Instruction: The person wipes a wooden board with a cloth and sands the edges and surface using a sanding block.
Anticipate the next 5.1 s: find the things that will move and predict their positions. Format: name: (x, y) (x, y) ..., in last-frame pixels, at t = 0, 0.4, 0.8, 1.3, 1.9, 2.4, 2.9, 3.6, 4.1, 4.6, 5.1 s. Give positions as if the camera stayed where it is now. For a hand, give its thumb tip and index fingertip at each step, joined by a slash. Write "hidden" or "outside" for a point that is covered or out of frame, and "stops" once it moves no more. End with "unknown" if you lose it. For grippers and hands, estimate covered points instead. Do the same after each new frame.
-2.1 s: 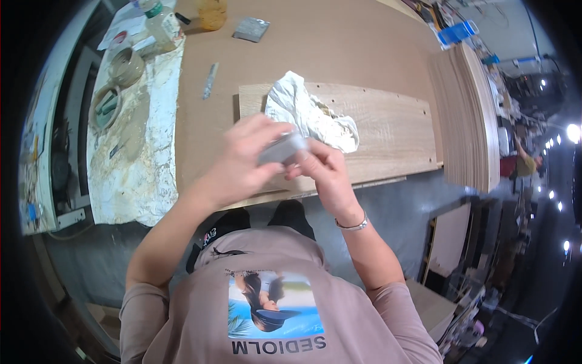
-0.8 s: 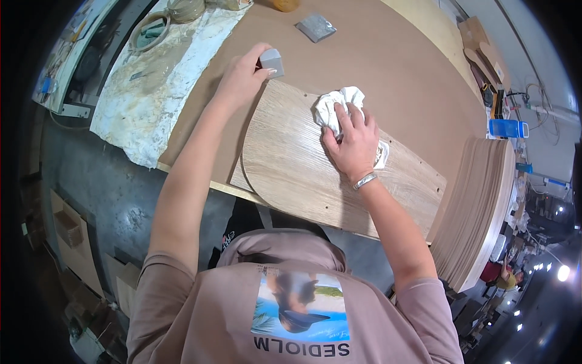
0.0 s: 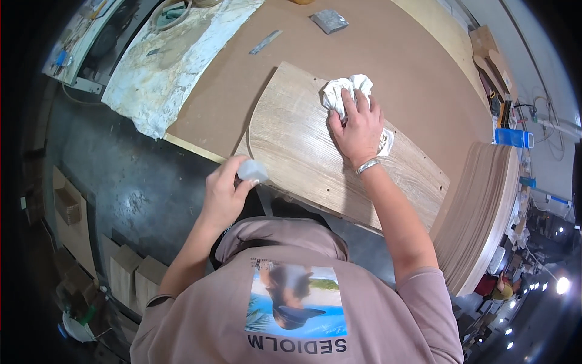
white cloth rag: (351, 102) (348, 107) (348, 109) (313, 136) (208, 146) (285, 88) (321, 200) (246, 160) (292, 157) (421, 268) (447, 211)
gray sanding block: (252, 171) (254, 189) (282, 221) (317, 183) (394, 150) (390, 152) (386, 149) (392, 146) (395, 140) (485, 220) (475, 230)
left hand: (249, 171)/(246, 153) (250, 188)/(244, 172) (279, 221)/(270, 207) (306, 190)/(314, 164) (208, 163)/(199, 145) (268, 91)/(273, 73) (308, 220)/(324, 213) (245, 178)/(247, 171) (291, 186)/(294, 162) (408, 267)/(419, 265) (434, 213)/(448, 213)
right hand: (337, 114)/(346, 92) (333, 121)/(341, 98) (333, 119)/(341, 97) (330, 193)/(322, 169) (392, 152)/(396, 151) (388, 155)/(395, 149) (384, 153)/(388, 150) (389, 147)/(393, 147) (395, 143)/(398, 144) (486, 224)/(485, 219) (474, 235)/(475, 229)

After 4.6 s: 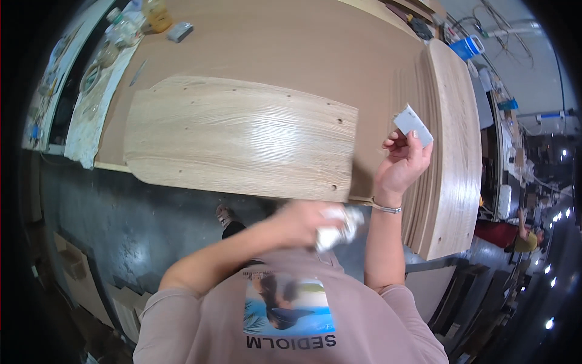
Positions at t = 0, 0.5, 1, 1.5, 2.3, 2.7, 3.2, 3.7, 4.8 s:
white cloth rag: (336, 227) (349, 140) (198, 133) (169, 190) (150, 198) (139, 197) (148, 175) (114, 151) (202, 146)
gray sanding block: (413, 126) (410, 151) (374, 146) (180, 165) (150, 176) (131, 173) hidden hidden (205, 120)
rounded wooden board with drilled holes: (244, 138) (244, 138) (244, 138) (244, 138) (235, 133) (234, 136) (232, 126) (227, 107) (446, 129)
left hand: (328, 232)/(342, 226) (337, 152)/(357, 145) (189, 148)/(192, 136) (179, 179)/(172, 147) (147, 191)/(148, 183) (124, 182)/(130, 176) (145, 170)/(144, 160) (99, 144)/(115, 130) (182, 128)/(198, 126)
right hand: (416, 131)/(414, 126) (411, 157)/(412, 150) (370, 151)/(377, 144) (191, 170)/(181, 149) (257, 97)/(266, 93) (250, 92)/(264, 94) (263, 83)/(273, 92) (270, 36)/(288, 60) (479, 138)/(479, 150)

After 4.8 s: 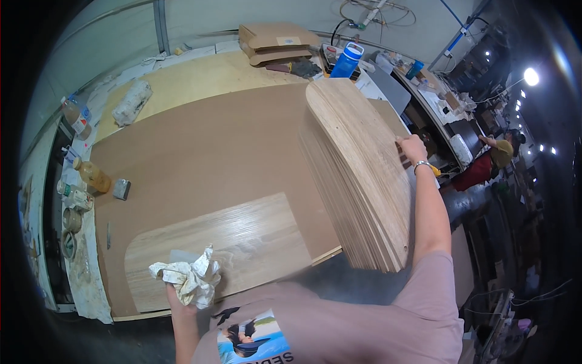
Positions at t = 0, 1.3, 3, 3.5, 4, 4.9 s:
white cloth rag: (191, 277) (217, 290) (142, 331) (150, 343) (146, 343) (143, 335)
gray sanding block: (182, 257) (206, 270) (110, 242) (85, 259) (85, 260) (94, 246)
rounded wooden board with drilled holes: (368, 150) (194, 214) stops
left hand: (169, 270)/(180, 264) (210, 280)/(204, 267) (139, 332)/(132, 328) (149, 346)/(143, 343) (146, 344)/(141, 343) (142, 336)/(135, 332)
right hand: (398, 138)/(405, 147) (221, 273)/(212, 263) (113, 247)/(111, 237) (89, 264)/(86, 256) (88, 264)/(86, 258) (91, 244)/(94, 246)

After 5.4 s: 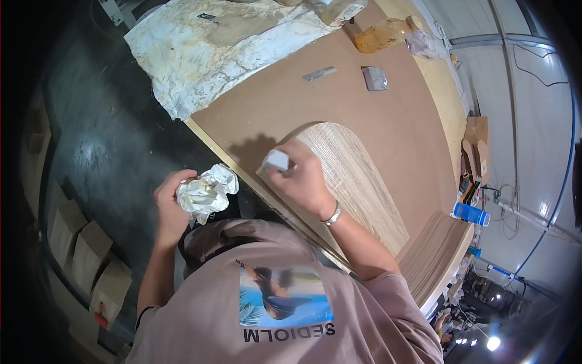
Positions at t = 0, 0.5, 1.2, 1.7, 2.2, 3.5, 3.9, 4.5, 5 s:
white cloth rag: (206, 192) (213, 199) (219, 167) (302, 129) (277, 149) (211, 162) (209, 159) stops
gray sanding block: (276, 162) (280, 150) (376, 145) (368, 150) (367, 149) (353, 124) (366, 134) (359, 129) (387, 166)
left hand: (200, 190)/(194, 174) (204, 195)/(201, 181) (214, 170)/(209, 145) (300, 127)/(305, 116) (273, 146)/(277, 139) (212, 155)/(206, 145) (212, 153)/(206, 143) (214, 153)/(208, 143) (215, 148)/(210, 140)
right hand: (275, 166)/(277, 151) (277, 162)/(280, 148) (376, 140)/(375, 141) (375, 147)/(373, 150) (369, 144)/(368, 145) (339, 122)/(348, 127) (354, 131)/(361, 131) (352, 132)/(359, 127) (376, 160)/(378, 168)

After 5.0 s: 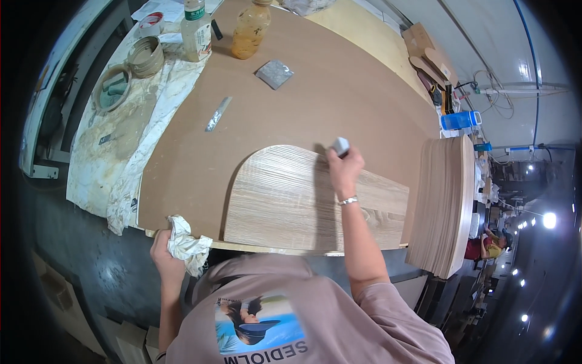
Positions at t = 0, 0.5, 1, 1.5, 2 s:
white cloth rag: (187, 246) (179, 243) (313, 197) (339, 193) (389, 185)
gray sanding block: (340, 147) (347, 156) (375, 168) (411, 200) (414, 204)
left hand: (185, 237)/(178, 234) (173, 236)/(169, 232) (304, 195)/(307, 183) (336, 191)/(342, 183) (388, 185)/(395, 180)
right hand: (326, 148)/(333, 153) (340, 158)/(346, 161) (375, 171)/(379, 175) (415, 196)/(413, 197) (416, 202)/(415, 202)

